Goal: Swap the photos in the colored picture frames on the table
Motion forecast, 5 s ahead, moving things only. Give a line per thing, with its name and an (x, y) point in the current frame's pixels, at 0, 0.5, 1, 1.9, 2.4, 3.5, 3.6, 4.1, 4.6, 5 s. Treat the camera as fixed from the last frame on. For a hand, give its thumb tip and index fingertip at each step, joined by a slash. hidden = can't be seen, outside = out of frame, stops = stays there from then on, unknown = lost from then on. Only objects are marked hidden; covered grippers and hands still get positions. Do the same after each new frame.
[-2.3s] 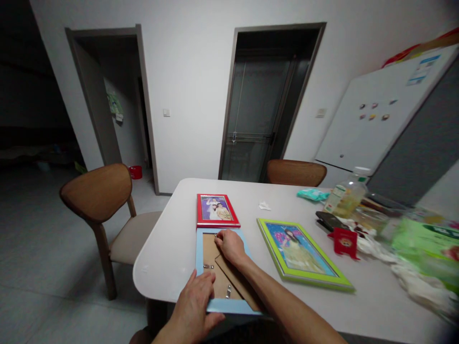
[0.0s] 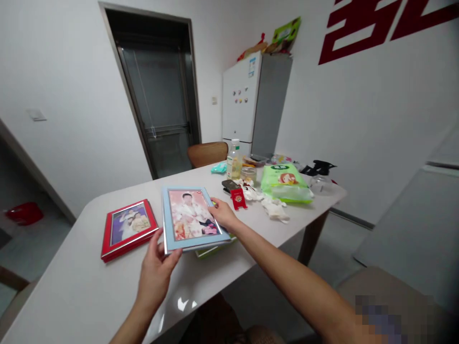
light blue picture frame: (192, 216) (208, 222) stops
red picture frame: (130, 225) (130, 225) (127, 227) (84, 300) (134, 310) (135, 301) stops
left hand: (181, 244)/(166, 226) (200, 254)/(191, 238) (141, 246)/(137, 232) (54, 311)/(68, 277) (93, 332)/(91, 304) (96, 341)/(94, 307) stops
right hand: (208, 209)/(205, 201) (221, 211)/(217, 205) (169, 234)/(168, 222) (109, 339)/(72, 311) outside unknown

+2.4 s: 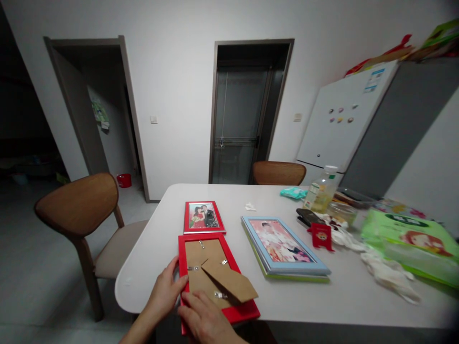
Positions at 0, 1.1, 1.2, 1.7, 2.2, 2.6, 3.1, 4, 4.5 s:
brown backing board with stand: (212, 272) (206, 269) (206, 269) (204, 271) stops

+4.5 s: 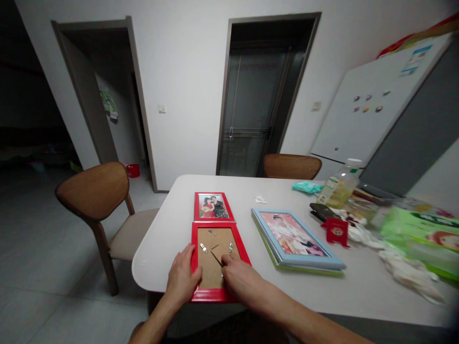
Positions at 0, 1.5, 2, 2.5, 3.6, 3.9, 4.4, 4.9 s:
red picture frame: (220, 259) (223, 260) (230, 254) (233, 257) stops
brown backing board with stand: (219, 257) (165, 255) (164, 260) stops
purple wedding photo with cream back: hidden (223, 258) (226, 250) (195, 249) (196, 256) (196, 234) (246, 258) (230, 254)
left hand: (197, 266)/(195, 245) (149, 252)/(149, 251) (231, 284)/(226, 251) (183, 255)/(181, 233) (200, 289)/(205, 258) (193, 245)/(194, 230) (215, 273)/(211, 249) (216, 291)/(218, 267)
right hand: (229, 276)/(224, 281) (245, 255)/(243, 239) (242, 245)/(247, 226) (250, 246)/(248, 229) (215, 251)/(214, 231) (214, 230)/(216, 217) (257, 244)/(246, 229) (242, 238)/(234, 232)

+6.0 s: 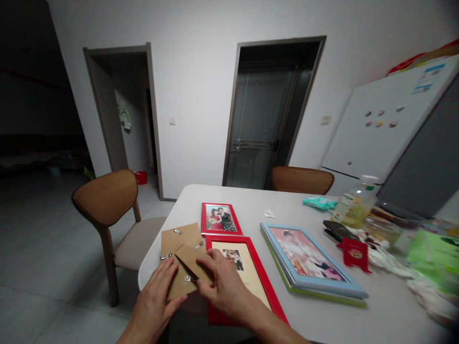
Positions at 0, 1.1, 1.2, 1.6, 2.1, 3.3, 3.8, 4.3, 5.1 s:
brown backing board with stand: (184, 261) (244, 279) (244, 278) (238, 276) stops
left hand: (181, 293)/(180, 267) (250, 343)/(236, 282) outside/(233, 282) (236, 334)/(233, 287) (254, 342)/(248, 285) (234, 327)/(238, 293) (234, 328)/(231, 310) (233, 329)/(230, 313) (230, 327)/(227, 312)
right hand: (202, 284)/(195, 266) (264, 299)/(256, 285) (262, 300)/(255, 287) (255, 299)/(247, 284) (258, 301)/(243, 276) (245, 300)/(239, 300) (237, 293)/(231, 295) (240, 303)/(233, 307) (227, 271)/(221, 272)

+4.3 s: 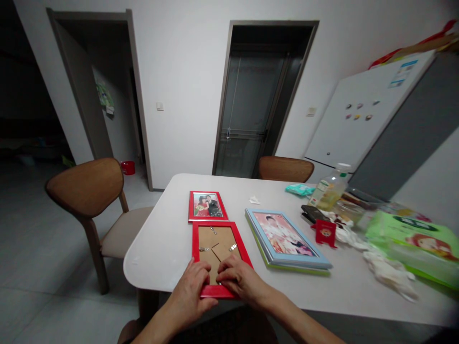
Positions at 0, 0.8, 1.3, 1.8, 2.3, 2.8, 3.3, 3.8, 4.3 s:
red picture frame: (219, 256) (220, 257) (220, 257) (220, 257) (221, 257) (221, 258) (222, 260) (237, 237) (282, 221)
brown backing board with stand: (219, 252) (218, 253) (219, 255) (219, 254) (221, 255) (219, 257) (219, 258) (235, 233) hidden
left hand: (215, 303)/(212, 290) (213, 302)/(210, 290) (213, 301)/(212, 289) (211, 303)/(211, 289) (211, 303)/(211, 289) (211, 303)/(212, 287) (215, 311)/(217, 283) (229, 273)/(230, 268) (272, 240)/(262, 215)
right hand: (222, 281)/(216, 285) (211, 253)/(206, 255) (207, 246)/(206, 253) unknown

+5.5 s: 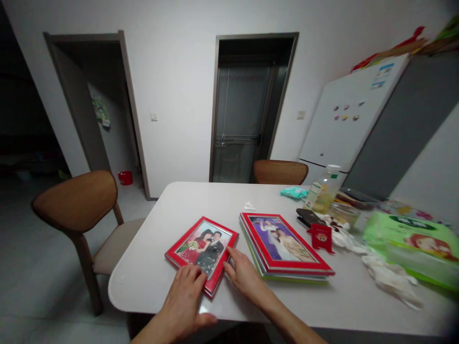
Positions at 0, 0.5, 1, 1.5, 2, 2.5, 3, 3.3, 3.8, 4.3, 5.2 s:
red picture frame: (203, 249) (198, 231) (191, 251) (194, 255) (195, 256) (196, 256) (196, 256) (196, 256) (194, 256) (200, 273) (200, 273)
brown backing board with stand: hidden hidden (190, 250) (192, 254) (193, 252) (195, 254) (195, 256) (196, 254) (194, 253) (188, 245) (181, 255)
left hand: (214, 315)/(210, 275) (190, 254)/(189, 237) (167, 271)/(167, 257) (176, 287)/(175, 264) (181, 295)/(183, 282) (181, 295)/(184, 270) (180, 294)/(182, 267) (179, 294)/(183, 267) (180, 295)/(184, 274) (175, 265)/(176, 249) (163, 259)/(163, 251)
right hand: (226, 262)/(222, 248) (223, 250)/(223, 236) (201, 268)/(199, 255) (201, 274)/(196, 264) (188, 265)/(184, 258) (184, 244)/(185, 242) (193, 240)/(188, 234) (212, 248)/(208, 249) (195, 263)/(198, 253) (194, 249)/(192, 240) (199, 240)/(191, 237)

